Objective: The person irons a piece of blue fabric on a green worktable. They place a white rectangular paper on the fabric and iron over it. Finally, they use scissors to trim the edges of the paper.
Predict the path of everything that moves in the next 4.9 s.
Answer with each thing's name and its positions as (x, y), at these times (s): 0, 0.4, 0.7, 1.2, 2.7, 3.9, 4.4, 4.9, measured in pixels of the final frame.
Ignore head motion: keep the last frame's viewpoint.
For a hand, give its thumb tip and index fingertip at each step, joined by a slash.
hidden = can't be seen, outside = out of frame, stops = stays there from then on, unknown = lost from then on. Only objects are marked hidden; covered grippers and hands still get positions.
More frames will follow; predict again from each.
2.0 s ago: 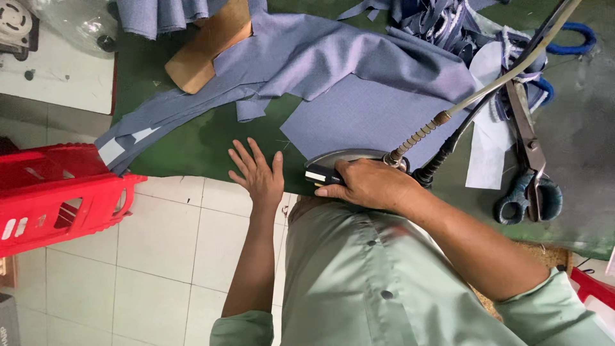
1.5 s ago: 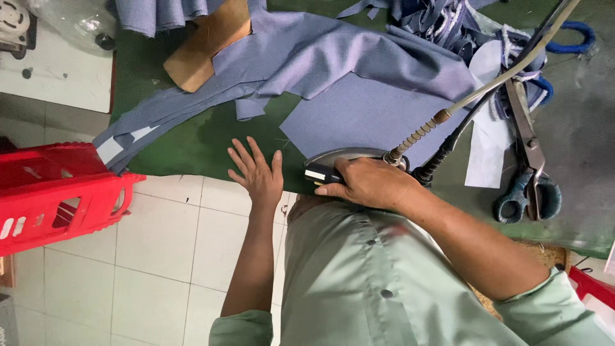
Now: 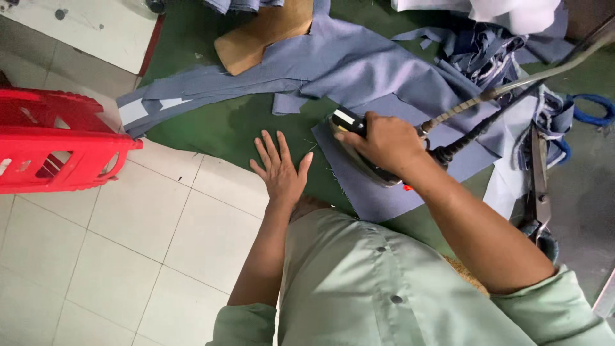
steam iron with black handle: (373, 151) (364, 143) (366, 143) (391, 195) (532, 232) outside stops
white rectangular paper strip: (504, 189) (504, 189) (504, 189) (504, 189) (504, 189) (504, 189) (504, 189) (495, 200)
white-faced fabric strip with rounded end: (519, 115) (519, 115) (519, 115) (519, 115) (519, 115) (580, 108) (435, 142) (267, 107)
left hand: (311, 155)/(280, 133) (309, 154)/(280, 133) (305, 153)/(280, 133) (300, 153)/(278, 133) (366, 158)/(357, 139) (580, 98)/(580, 91) (421, 120)/(410, 112) (232, 100)/(218, 96)
right hand: (340, 134)/(369, 130) (327, 127)/(355, 123) (323, 146)/(345, 128) (365, 205)/(383, 189) (562, 236)/(576, 232) outside (524, 233)/(522, 234) (500, 220)/(504, 223)

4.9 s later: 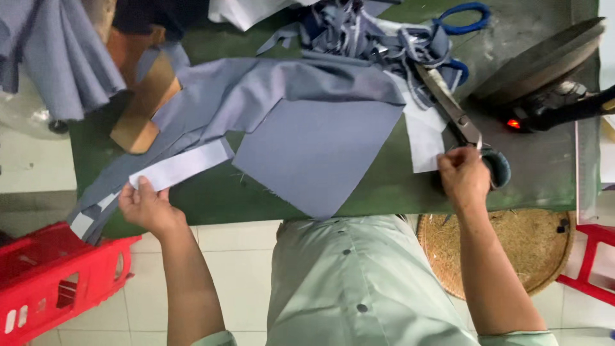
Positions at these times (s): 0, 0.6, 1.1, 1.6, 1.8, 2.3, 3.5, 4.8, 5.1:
white rectangular paper strip: (426, 142) (428, 148) (322, 206) (322, 166) (317, 164) (304, 156) (308, 165) stops
white rectangular paper strip: hidden (418, 115) (418, 115) (418, 115) (418, 115) (415, 105) (325, 90) stops
thin white paper scrap: hidden hidden hidden hidden hidden hidden (359, 90) (405, 88) (406, 87)
left hand: (144, 177)/(131, 180) (303, 190)/(289, 166) (334, 210)/(328, 173) (295, 175)/(287, 167) (289, 170)/(278, 160) (278, 170)/(259, 152) (312, 198)/(291, 172) (323, 199)/(305, 169) (326, 202)/(304, 171)
right hand: (441, 157)/(448, 158) (443, 161)/(461, 150) (335, 226)/(320, 207) (346, 163)/(351, 137) (346, 161)/(351, 140) (426, 130)/(435, 132) (336, 159)/(342, 151) (388, 128)/(400, 98) (330, 196)/(331, 164)

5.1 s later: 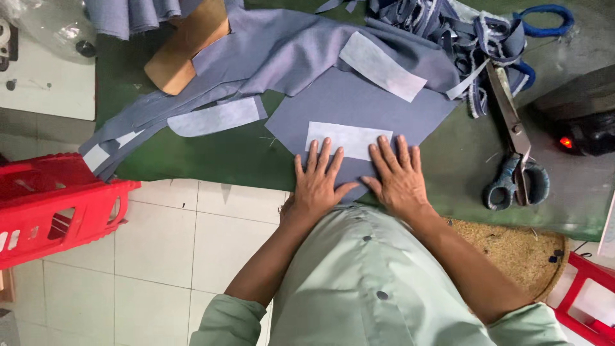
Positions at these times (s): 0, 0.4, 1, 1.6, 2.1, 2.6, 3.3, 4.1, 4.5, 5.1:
steam iron with black handle: (578, 115) (578, 115) (578, 115) (578, 115) (586, 112) (564, 129) (363, 159) (308, 154) (302, 151) (302, 160)
white rectangular paper strip: (350, 141) (350, 142) (349, 143) (356, 145) (353, 146) (350, 149) (314, 154) stops
left hand: (358, 184)/(342, 148) (356, 187)/(342, 150) (349, 165)/(335, 128) (353, 177)/(342, 140) (353, 183)/(341, 145) (355, 180)/(335, 142) (320, 168)/(287, 138) (282, 165)/(248, 147) (282, 170)/(248, 154) (285, 174)/(252, 158)
right hand: (362, 179)/(370, 146) (364, 178)/(372, 146) (372, 146)/(381, 139) (381, 146)/(400, 125) outside (568, 120)/(573, 107) (363, 165)/(378, 147) (313, 158)/(330, 143) (300, 152)/(316, 140) (297, 162)/(315, 149)

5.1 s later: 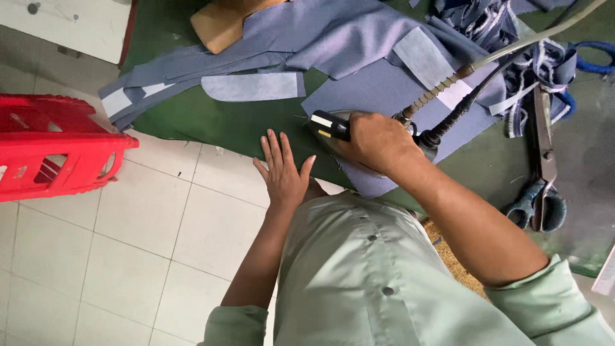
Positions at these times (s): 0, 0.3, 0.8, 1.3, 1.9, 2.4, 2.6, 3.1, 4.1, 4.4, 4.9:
steam iron with black handle: (365, 140) (369, 146) (385, 137) (390, 121) (386, 126) (380, 135) (377, 137) (370, 145) (394, 153) (405, 140) (425, 136)
left hand: (313, 157)/(283, 134) (319, 153)/(291, 129) (338, 147)/(313, 111) (342, 156)/(313, 112) (342, 157)/(313, 111) (343, 157)/(313, 111) (337, 149)/(308, 110) (324, 143)/(303, 109) (332, 147)/(313, 114) stops
right hand: (339, 145)/(357, 136) (339, 150)/(359, 144) (364, 130)/(387, 124) (371, 115)/(395, 109) (368, 122)/(393, 113) (360, 133)/(384, 125) (359, 137)/(379, 130) (347, 144)/(368, 136) (371, 156)/(393, 151) (389, 139)/(412, 135) (415, 127)/(437, 127)

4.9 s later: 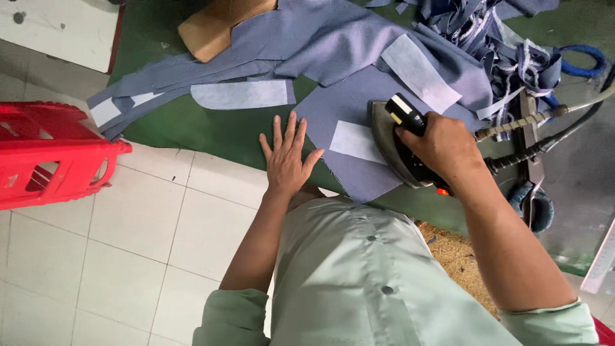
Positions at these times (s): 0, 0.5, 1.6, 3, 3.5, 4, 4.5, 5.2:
steam iron with black handle: (411, 144) (410, 153) (372, 142) (366, 135) stops
left hand: (323, 152)/(303, 121) (324, 152)/(304, 121) (330, 158)/(304, 121) (332, 163)/(305, 121) stops
right hand: (403, 134)/(425, 133) (401, 148)/(421, 142) (358, 139)/(380, 133) (350, 130)/(370, 122) stops

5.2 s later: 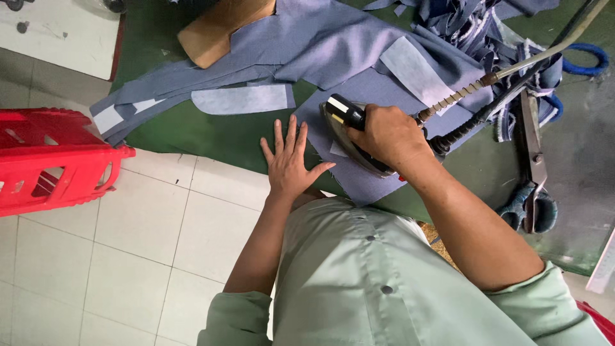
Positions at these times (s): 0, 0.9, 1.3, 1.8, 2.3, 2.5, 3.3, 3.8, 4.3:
steam iron with black handle: (366, 137) (366, 137) (367, 138) (367, 137) (367, 137) (367, 138) (368, 138) (362, 148) (342, 161)
left hand: (333, 165)/(306, 124) (326, 157)/(304, 124) (327, 157)/(305, 124) (326, 156)/(304, 124) (326, 156)/(304, 124) (326, 156)/(305, 124) (325, 156)/(303, 124) (314, 157)/(291, 127) (297, 173)/(284, 154)
right hand: (348, 132)/(371, 124) (346, 133)/(369, 125) (345, 133)/(369, 126) (344, 131)/(369, 126) (345, 133)/(369, 126) (345, 134)/(368, 127) (338, 126)/(363, 118) (332, 130)/(357, 132) (305, 149)/(329, 153)

